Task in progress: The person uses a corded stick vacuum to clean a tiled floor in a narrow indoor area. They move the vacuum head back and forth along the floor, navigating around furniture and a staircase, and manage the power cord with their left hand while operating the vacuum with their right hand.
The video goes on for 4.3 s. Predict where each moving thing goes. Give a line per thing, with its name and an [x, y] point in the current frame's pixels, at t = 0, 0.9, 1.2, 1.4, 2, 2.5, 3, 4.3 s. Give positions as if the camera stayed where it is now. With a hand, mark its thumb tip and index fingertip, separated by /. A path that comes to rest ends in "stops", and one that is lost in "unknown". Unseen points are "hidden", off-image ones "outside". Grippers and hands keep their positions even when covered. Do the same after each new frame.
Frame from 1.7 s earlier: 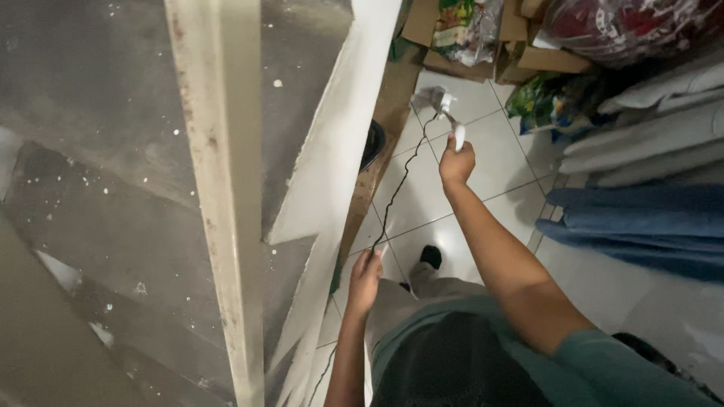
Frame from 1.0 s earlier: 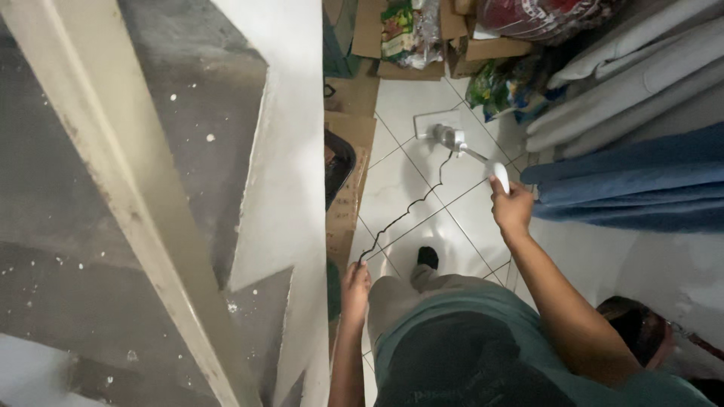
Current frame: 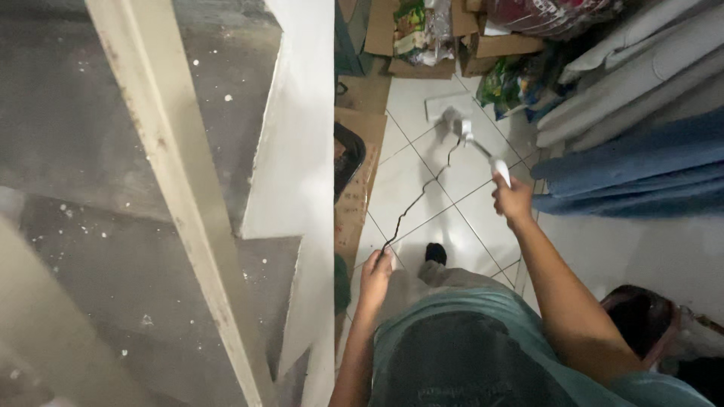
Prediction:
white stick vacuum: [463, 130] [431, 309] [419, 298] [409, 279] [398, 222] [399, 166] [410, 118] [403, 150]
black power cord: [422, 192] [401, 328] [398, 335] [393, 331] [374, 286] [374, 233] [385, 202] [384, 217]
left hand: [388, 251]/[389, 264] [363, 339]/[362, 354] [367, 351]/[365, 369] [362, 356]/[361, 375] [360, 335]/[361, 353] [358, 300]/[360, 317] [374, 275]/[376, 287] [373, 284]/[376, 294]
right hand: [495, 173]/[494, 183] [480, 359]/[480, 369] [466, 361]/[466, 374] [457, 343]/[453, 352] [435, 258]/[431, 270] [428, 203]/[428, 220] [433, 151]/[435, 166] [426, 192]/[428, 203]

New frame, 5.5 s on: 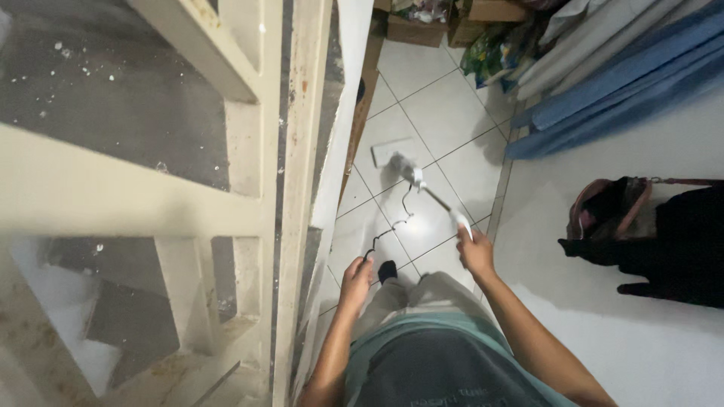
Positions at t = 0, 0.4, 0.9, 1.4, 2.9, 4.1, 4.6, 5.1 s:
white stick vacuum: [413, 175] [397, 152] [400, 233] [411, 349] [371, 226] [437, 261] [422, 228] [395, 196]
black power cord: [395, 225] [373, 218] [390, 292] [393, 372] [352, 285] [407, 293] [402, 280] [373, 259]
left hand: [370, 259]/[371, 272] [364, 278]/[363, 293] [369, 327]/[367, 341] [366, 383]/[363, 397] [345, 326]/[340, 343] [369, 299]/[369, 311] [363, 308]/[363, 321] [353, 312]/[355, 323]
right hand: [460, 225]/[458, 239] [421, 188]/[416, 201] [441, 274]/[439, 288] [461, 395]/[458, 403] [395, 225]/[392, 236] [487, 304]/[484, 310] [467, 260]/[464, 271] [430, 224]/[426, 233]

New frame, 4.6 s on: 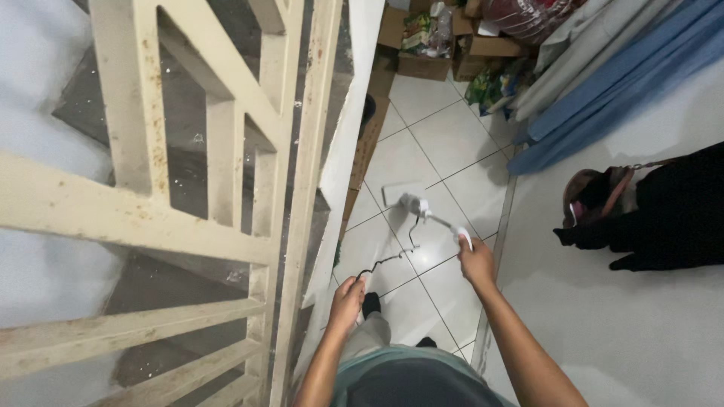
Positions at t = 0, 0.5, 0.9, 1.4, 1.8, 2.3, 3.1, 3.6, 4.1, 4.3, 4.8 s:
white stick vacuum: [420, 208] [396, 182] [391, 221] [406, 263] [460, 295] [461, 255] [425, 192] [430, 129] [433, 73] [442, 77] [490, 108]
black power cord: [399, 254] [373, 237] [384, 263] [396, 279] [430, 302] [442, 269] [408, 204] [412, 149] [425, 95] [432, 97] [468, 124]
left hand: [362, 279]/[362, 292] [353, 286]/[354, 298] [359, 275]/[358, 286] [365, 289]/[366, 301] [372, 298]/[370, 318] [396, 269]/[387, 289] [378, 212]/[373, 227] [380, 168]/[382, 185] [407, 143]/[408, 157] [410, 139]/[410, 151] [423, 129]/[422, 141]
right hand: [461, 236]/[460, 250] [427, 206]/[424, 217] [439, 239]/[438, 251] [470, 295]/[475, 296] [523, 347]/[523, 359] [506, 310]/[508, 320] [457, 237]/[449, 250] [452, 176]/[448, 193] [449, 122]/[450, 135] [471, 125]/[474, 137] [522, 148]/[518, 165]

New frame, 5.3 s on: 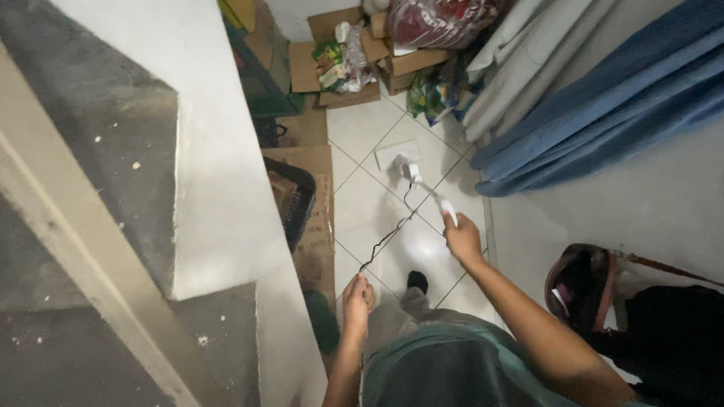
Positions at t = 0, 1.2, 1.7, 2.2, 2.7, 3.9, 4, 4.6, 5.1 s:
white stick vacuum: [412, 173] [465, 285] [465, 286] [462, 203] [466, 218] [474, 309] [478, 309] outside outside
black power cord: [395, 230] [418, 306] [422, 327] [414, 265] [419, 278] [431, 353] [428, 360] outside outside
left hand: [359, 275]/[364, 291] [368, 315]/[366, 332] [383, 342]/[379, 359] [379, 318]/[379, 331] [384, 322]/[387, 335] [386, 406]/outside outside outside outside
right hand: [443, 211]/[446, 229] [505, 334]/[497, 345] [480, 360]/[474, 369] [472, 271]/[467, 282] [493, 290]/[491, 305] [512, 402]/outside [514, 400]/outside outside outside

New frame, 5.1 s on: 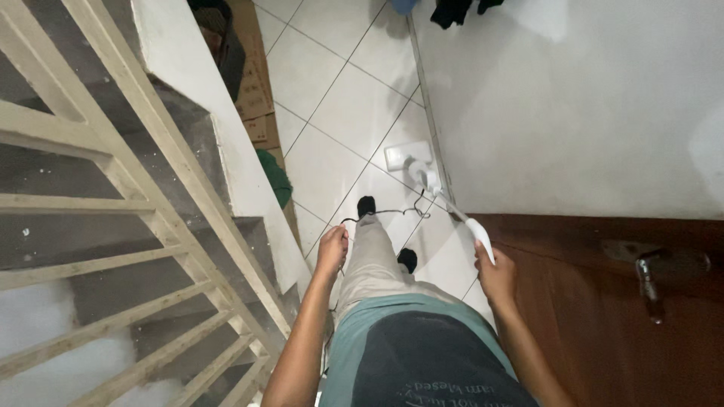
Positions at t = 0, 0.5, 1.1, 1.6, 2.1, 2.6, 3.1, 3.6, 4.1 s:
white stick vacuum: [430, 183] [411, 124] [424, 163] [394, 199] [346, 172] [321, 174] [334, 207] [310, 186] [288, 168]
black power cord: [391, 211] [379, 180] [388, 209] [384, 215] [350, 207] [328, 216] [341, 226] [318, 207] [305, 196]
left hand: [341, 227]/[346, 238] [342, 239]/[345, 251] [343, 225]/[347, 237] [340, 237]/[346, 247] [322, 255]/[329, 265] [318, 262]/[327, 271] [316, 258]/[325, 267] [301, 244]/[310, 254] [293, 245]/[302, 251]
right hand: [477, 243]/[475, 258] [454, 191]/[453, 207] [474, 221]/[475, 237] [472, 230]/[484, 251] [424, 180]/[446, 199] [398, 193]/[419, 210] [407, 191]/[437, 208] [373, 158]/[402, 161] [349, 139]/[380, 141]

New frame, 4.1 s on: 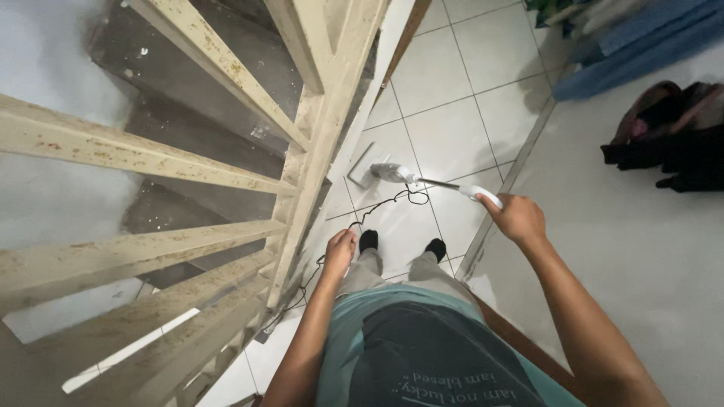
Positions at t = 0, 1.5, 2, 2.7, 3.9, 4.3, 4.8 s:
white stick vacuum: [404, 175] [448, 180] [432, 150] [445, 156] outside outside [499, 67]
black power cord: [390, 200] [420, 205] [414, 178] [427, 169] outside outside [468, 92]
left hand: [350, 231]/[354, 242] [374, 222]/[376, 235] [385, 202]/[386, 216] [393, 169]/[383, 184] [449, 33]/[450, 47] [458, 43]/[458, 57] [435, 101]/[434, 114]
right hand: [477, 197]/[495, 215] [504, 241]/[501, 253] [479, 219]/[469, 230] [477, 225]/[469, 243] outside/[511, 14] [525, 42]/[516, 61] [523, 124]/[515, 136]

